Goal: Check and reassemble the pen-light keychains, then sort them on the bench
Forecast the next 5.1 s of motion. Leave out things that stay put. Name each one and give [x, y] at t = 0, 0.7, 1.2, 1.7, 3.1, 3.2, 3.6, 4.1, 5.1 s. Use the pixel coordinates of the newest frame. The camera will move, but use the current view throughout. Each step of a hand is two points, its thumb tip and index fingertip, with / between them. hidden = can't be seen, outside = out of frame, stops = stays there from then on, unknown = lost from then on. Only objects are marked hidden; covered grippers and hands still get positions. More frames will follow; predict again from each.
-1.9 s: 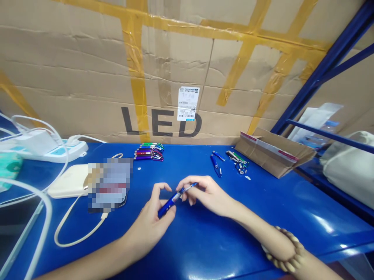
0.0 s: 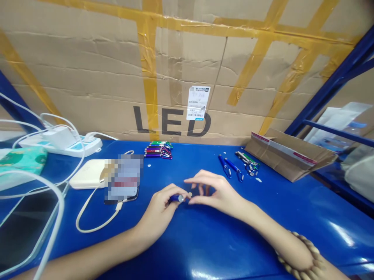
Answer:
blue pen-light barrel: [176, 198] [181, 206] [182, 203] [181, 201] [177, 198] [178, 199] [184, 202] [182, 200] [184, 208]
silver button battery: [189, 195] [193, 185] [185, 200] hidden hidden hidden hidden hidden hidden
silver button battery: hidden hidden hidden hidden [231, 152] [215, 156] [189, 193] [189, 199] hidden
left hand: [182, 196]/[189, 203] [188, 205]/[184, 214] [183, 201]/[188, 206] [184, 200]/[189, 207] [187, 194]/[185, 205] [188, 196]/[185, 206] [189, 202]/[188, 211] [190, 198]/[185, 209] [195, 207]/[187, 217]
right hand: [190, 207]/[182, 185] [192, 187]/[192, 186] [184, 202]/[185, 201] [189, 211]/[184, 202] [231, 153]/[231, 153] [218, 156]/[215, 155] [192, 196]/[187, 193] [189, 201]/[187, 199] [239, 168]/[239, 164]

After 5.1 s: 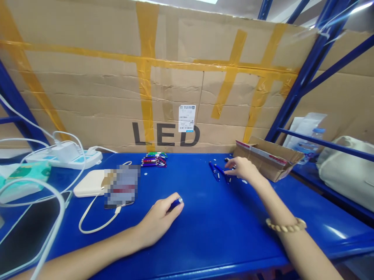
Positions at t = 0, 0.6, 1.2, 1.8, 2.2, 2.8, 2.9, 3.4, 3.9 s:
blue pen-light barrel: [175, 204] [174, 204] [176, 201] [173, 200] [171, 200] [173, 202] [174, 202] [173, 203] [165, 194]
silver button battery: hidden hidden hidden hidden [185, 180] [177, 192] [177, 194] [177, 198] hidden
left hand: [185, 203]/[178, 213] [184, 203]/[179, 213] [186, 200]/[180, 211] [183, 198]/[178, 208] [181, 202]/[174, 208] [181, 207]/[177, 211] [181, 207]/[177, 211] [182, 199]/[179, 210] [174, 189]/[171, 199]
right hand: [226, 172]/[226, 169] [234, 174]/[231, 170] [243, 177]/[236, 173] [231, 175]/[234, 176] [187, 181]/[186, 180] [179, 194]/[174, 191] [178, 194]/[174, 192] [180, 190]/[177, 187] [237, 176]/[237, 172]

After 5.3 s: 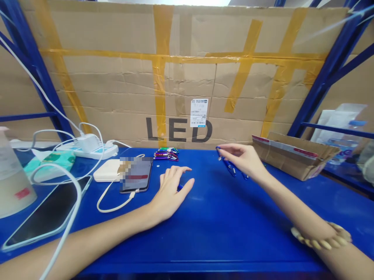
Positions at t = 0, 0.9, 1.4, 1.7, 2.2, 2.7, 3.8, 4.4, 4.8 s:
blue carabiner clip: [220, 152] [189, 174] [192, 178] [192, 177] [190, 175] [192, 180] [191, 175] stops
small silver end cap: [220, 159] [185, 180] hidden hidden hidden hidden [190, 178] stops
left hand: [192, 180]/[193, 173] [185, 172]/[190, 168] [185, 174]/[190, 165] [186, 175]/[191, 165] [187, 174]/[190, 168] [188, 176]/[195, 174] [192, 180]/[194, 178] [194, 182]/[198, 189] [195, 181]/[196, 188]
right hand: [219, 152]/[217, 149] [193, 174]/[188, 170] [194, 185]/[185, 173] [194, 183]/[191, 183] [193, 180]/[188, 176] [192, 187]/[195, 194] [195, 177]/[193, 179] [193, 179]/[193, 176] [193, 180]/[192, 173]

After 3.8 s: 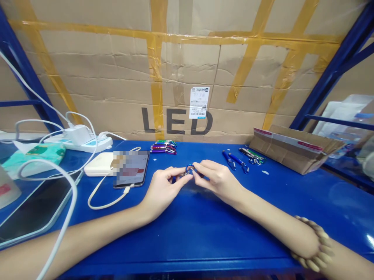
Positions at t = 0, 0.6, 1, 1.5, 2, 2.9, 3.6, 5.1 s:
blue pen-light barrel: [179, 184] [179, 184] [179, 184] [179, 184] [179, 184] [177, 182] [185, 174] [181, 175]
blue carabiner clip: [190, 170] [189, 170] [189, 169] [192, 164] [204, 167] stops
small silver end cap: [188, 173] [189, 174] [191, 173] [192, 171] [195, 168] [199, 163] [195, 165] [191, 170]
left hand: [190, 175]/[193, 172] [193, 177]/[197, 184] [194, 176]/[195, 183] [193, 174]/[197, 173] [186, 167]/[191, 161] [192, 198]/[197, 178] [190, 177]/[194, 174] [188, 174]/[191, 172]
right hand: [194, 172]/[192, 173] [192, 174]/[192, 171] [192, 175]/[191, 168] [194, 168]/[191, 166] [203, 166]/[206, 168] [199, 165]/[198, 165] [196, 166]/[195, 168] [196, 173]/[192, 169]

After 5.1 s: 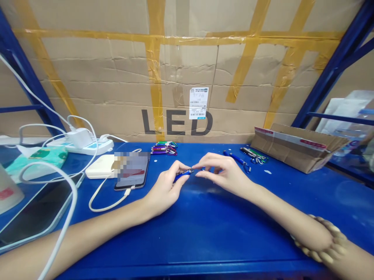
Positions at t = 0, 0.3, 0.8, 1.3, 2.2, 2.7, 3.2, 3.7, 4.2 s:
blue pen-light barrel: [182, 176] [185, 180] [185, 178] [191, 185] [186, 180] [189, 184] [185, 178] [182, 175] [182, 174]
small silver end cap: [192, 170] [195, 178] [195, 176] [198, 185] [195, 179] [196, 184] [194, 177] [192, 171] [192, 172]
left hand: [189, 175]/[191, 173] [190, 181]/[190, 182] [191, 179]/[192, 176] [191, 187]/[199, 184] [191, 180]/[194, 179] [189, 185]/[196, 183] [190, 177]/[192, 177] [189, 174]/[191, 172] [190, 174]/[194, 173]
right hand: [196, 174]/[193, 169] [198, 176]/[196, 181] [194, 176]/[199, 182] [198, 188]/[200, 191] [197, 179]/[196, 185] [196, 188]/[201, 193] [191, 168]/[195, 188] [191, 171]/[192, 172] [193, 172]/[195, 175]

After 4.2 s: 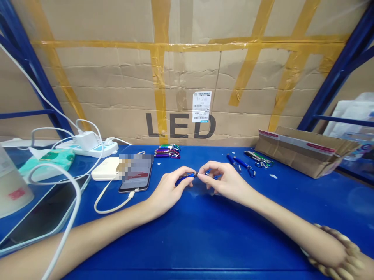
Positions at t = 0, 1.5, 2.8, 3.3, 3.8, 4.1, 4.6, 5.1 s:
blue pen-light barrel: [186, 177] [191, 186] [190, 184] [186, 173] [179, 167] [179, 170] [179, 172] [181, 178]
blue carabiner clip: [208, 172] [208, 172] [208, 172] [211, 173] [207, 171] [193, 186] [195, 181] [196, 184]
small silver end cap: [196, 175] [201, 184] [201, 181] [190, 168] [180, 162] [180, 162] [181, 162] [185, 170]
left hand: [194, 177]/[197, 176] [198, 187]/[201, 191] [196, 186]/[201, 188] [191, 172]/[190, 182] [186, 166]/[182, 181] [192, 169]/[185, 178] [194, 173]/[185, 176] [191, 178]/[183, 182]
right hand: [196, 175]/[199, 178] [202, 183]/[206, 192] [200, 173]/[206, 195] [206, 165]/[207, 166] [209, 172]/[209, 176] [198, 184]/[193, 183] [196, 188]/[195, 187] [196, 190]/[189, 185]

